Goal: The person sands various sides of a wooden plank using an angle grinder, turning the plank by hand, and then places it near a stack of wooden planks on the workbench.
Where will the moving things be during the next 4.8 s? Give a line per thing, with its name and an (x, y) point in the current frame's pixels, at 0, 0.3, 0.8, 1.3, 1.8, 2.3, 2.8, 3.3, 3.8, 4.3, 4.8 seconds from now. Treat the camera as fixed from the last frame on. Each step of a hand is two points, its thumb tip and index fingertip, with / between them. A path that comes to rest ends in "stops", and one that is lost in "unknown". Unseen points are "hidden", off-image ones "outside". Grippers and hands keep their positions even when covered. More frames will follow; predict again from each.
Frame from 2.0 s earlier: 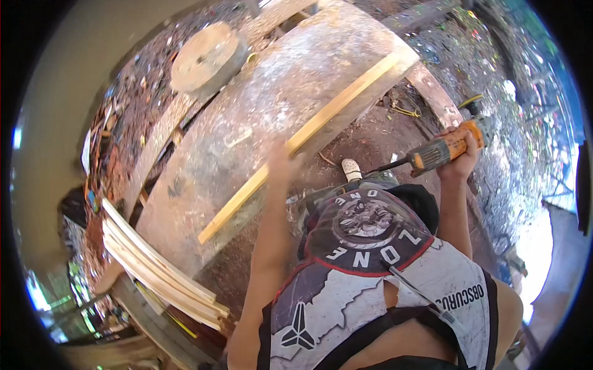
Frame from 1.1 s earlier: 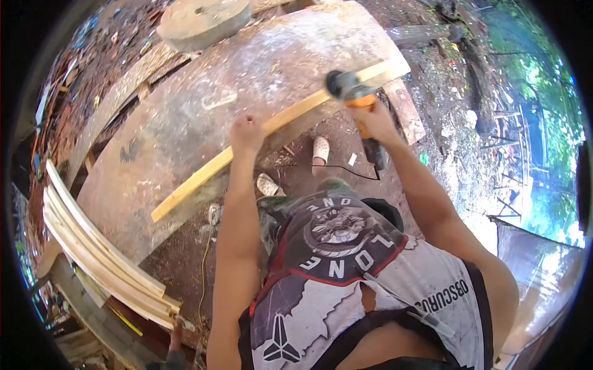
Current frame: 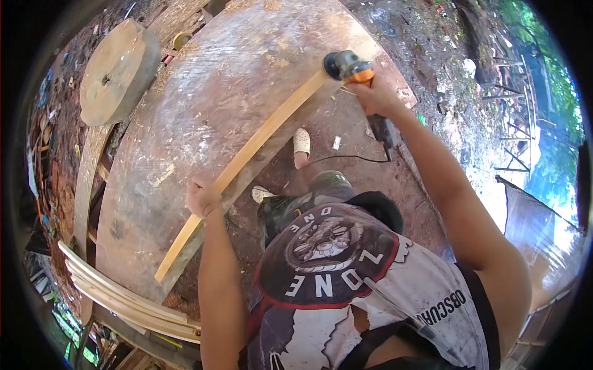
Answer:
orange and black angle grinder: (359, 77) (301, 129) (251, 177) (357, 74) (348, 83) (372, 69) (314, 122) (225, 225) (241, 201) (216, 228) (242, 193)
long pale wooden plank: (247, 153) (243, 158) (253, 142) (252, 150) (258, 140) (245, 156) (249, 150) (238, 165) (226, 184) (237, 166) (227, 178)
left hand: (196, 177)/(202, 184) (196, 177)/(202, 184) (180, 196)/(182, 199) (182, 196)/(188, 203) (181, 198)/(186, 206) (176, 232)/(177, 239) (171, 246)/(176, 252) (168, 250)/(169, 251) (163, 254)/(165, 250) stops
right hand: (351, 89)/(355, 88) (297, 145)/(311, 125) (255, 197)/(264, 171) (347, 89)/(348, 83) (342, 96)/(345, 84) (366, 83)/(369, 78) (307, 137)/(315, 123) (227, 243)/(234, 215) (241, 219)/(244, 203) (222, 242)/(226, 220) (240, 216)/(248, 191)

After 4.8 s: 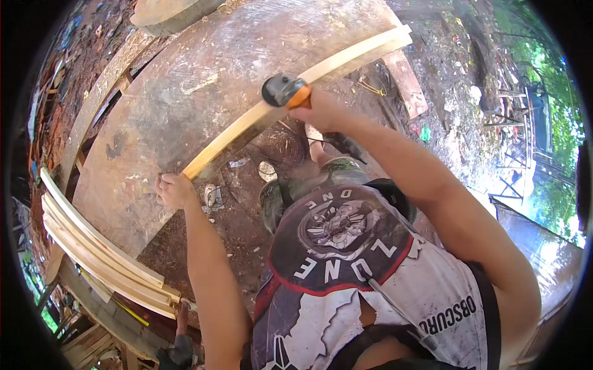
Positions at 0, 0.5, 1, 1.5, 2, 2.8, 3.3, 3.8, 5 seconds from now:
orange and black angle grinder: (298, 96) (335, 75) (385, 53) (424, 37) (404, 44) (244, 141) (238, 143) (330, 76) (198, 180)
long pale wooden plank: (265, 107) (276, 97) (306, 81) (311, 79) (306, 80) (270, 103) (274, 100) (282, 95) (264, 107)
left hand: (165, 174)/(164, 177) (209, 134)/(202, 139) (278, 84)/(267, 96) (292, 93)/(271, 96) (319, 81)/(296, 76) (162, 185)/(179, 176) (179, 178)/(180, 173) (179, 177)/(177, 174) (194, 184)/(210, 177)
right hand: (292, 116)/(300, 102) (334, 88)/(340, 81) (384, 63)/(384, 58) (420, 41)/(418, 44) (401, 48)/(397, 47) (241, 158)/(254, 138) (234, 164)/(249, 139) (325, 90)/(330, 86) (203, 195)/(210, 172)

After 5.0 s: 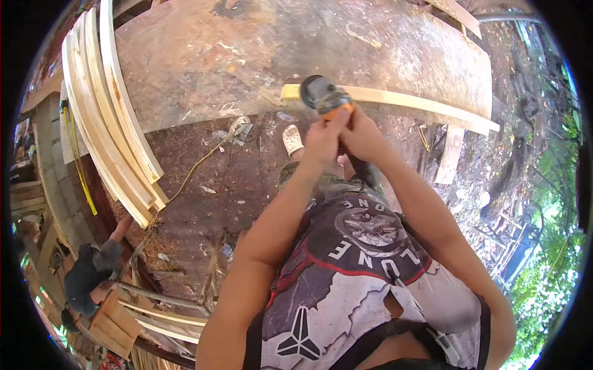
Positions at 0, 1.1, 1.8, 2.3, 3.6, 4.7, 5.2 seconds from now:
orange and black angle grinder: (335, 107) (354, 105) (342, 107) (351, 108) (502, 147) (427, 117) (312, 98)
long pale wooden plank: (394, 98) (394, 98) (394, 98) (394, 98) (413, 105) (385, 88) (385, 88)
left hand: (342, 108)/(345, 114) (360, 108)/(361, 117) (347, 111)/(348, 115) (353, 108)/(356, 114) (369, 87)/(364, 83) (424, 122)/(411, 132) (312, 97)/(324, 104)
right hand: (334, 122)/(344, 110) (349, 121)/(358, 111) (337, 121)/(352, 114) (345, 122)/(357, 115) (500, 143)/(496, 145) (421, 125)/(419, 116) (312, 112)/(323, 100)

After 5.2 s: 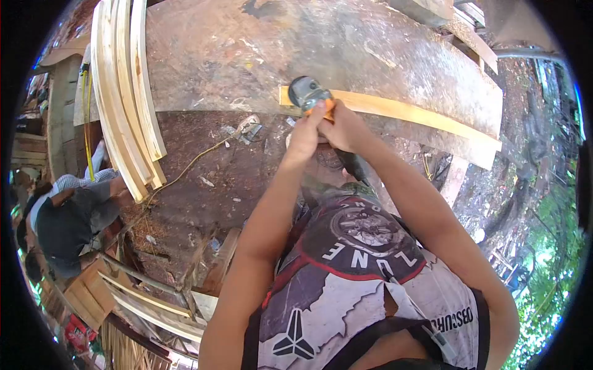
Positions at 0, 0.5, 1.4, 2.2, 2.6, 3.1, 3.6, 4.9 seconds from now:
orange and black angle grinder: (320, 105) (375, 108) (410, 125) (351, 119) (306, 110) (379, 124) (442, 142) (311, 107)
left hand: (319, 103)/(331, 113) (380, 105)/(381, 119) (417, 124)/(414, 135) (351, 114)/(353, 120) (298, 104)/(314, 119) (379, 118)/(384, 133) (447, 142)/(439, 153) (305, 102)/(318, 118)
right hand: (317, 118)/(330, 109) (372, 120)/(377, 113) (408, 135)/(404, 129) (345, 131)/(346, 122) (301, 124)/(312, 114) (377, 137)/(375, 130) (439, 152)/(435, 145) (309, 122)/(319, 115)

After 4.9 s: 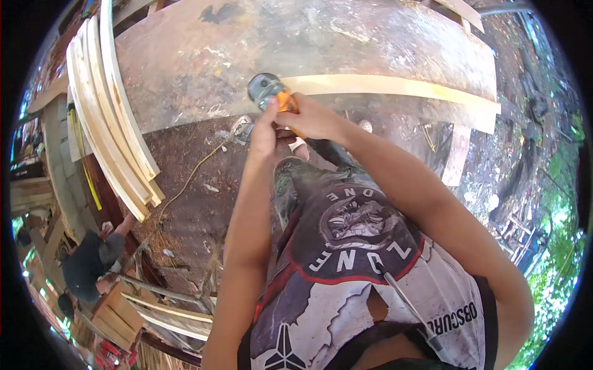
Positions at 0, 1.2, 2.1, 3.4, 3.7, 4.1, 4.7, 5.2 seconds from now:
orange and black angle grinder: (281, 101) (442, 105) (282, 97) (472, 114) (438, 117) (377, 84) (324, 72) (357, 85)
long pale wooden plank: (372, 84) (372, 84) (372, 84) (389, 87) (372, 82) (321, 99) stops
left hand: (271, 97)/(292, 110) (448, 102)/(443, 115) (275, 91)/(292, 96) (297, 64)/(285, 76) (308, 95)/(304, 82) (240, 115)/(229, 114) (271, 214)/(273, 218) (247, 157)/(247, 164)
right hand: (279, 116)/(292, 106) (439, 112)/(434, 111) (280, 113)/(291, 103) (466, 110)/(464, 110) (433, 116)/(431, 111) (372, 98)/(370, 87) (323, 88)/(323, 76) (350, 95)/(357, 86)

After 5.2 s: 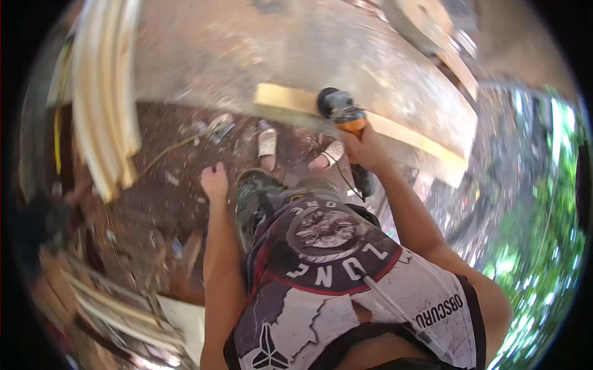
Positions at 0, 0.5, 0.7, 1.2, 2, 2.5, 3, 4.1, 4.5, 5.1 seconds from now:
orange and black angle grinder: (351, 124) (406, 147) (411, 150) (435, 162) (404, 149) (451, 170) (453, 175) (442, 173) (458, 180) (450, 177)
long pale wooden plank: (371, 121) (385, 124) (384, 128) (399, 137) (410, 141) (423, 148) (418, 144) (420, 145) (423, 146) (414, 142)
left hand: (218, 162)/(215, 168) (299, 69)/(285, 71) (282, 68)/(268, 70) (285, 68)/(268, 69) (314, 80)/(299, 77) (360, 89)/(340, 86) (357, 90)/(338, 88) (361, 92)/(345, 91) (354, 91)/(336, 91) (348, 91)/(333, 93)
right hand: (342, 133)/(350, 124) (395, 152)/(395, 148) (405, 153)/(407, 150) (431, 160)/(428, 162) (397, 159)/(402, 158) (446, 170)/(443, 166) (448, 172)/(444, 174) (438, 173)/(438, 170) (453, 178)/(451, 179) (446, 176)/(445, 176)

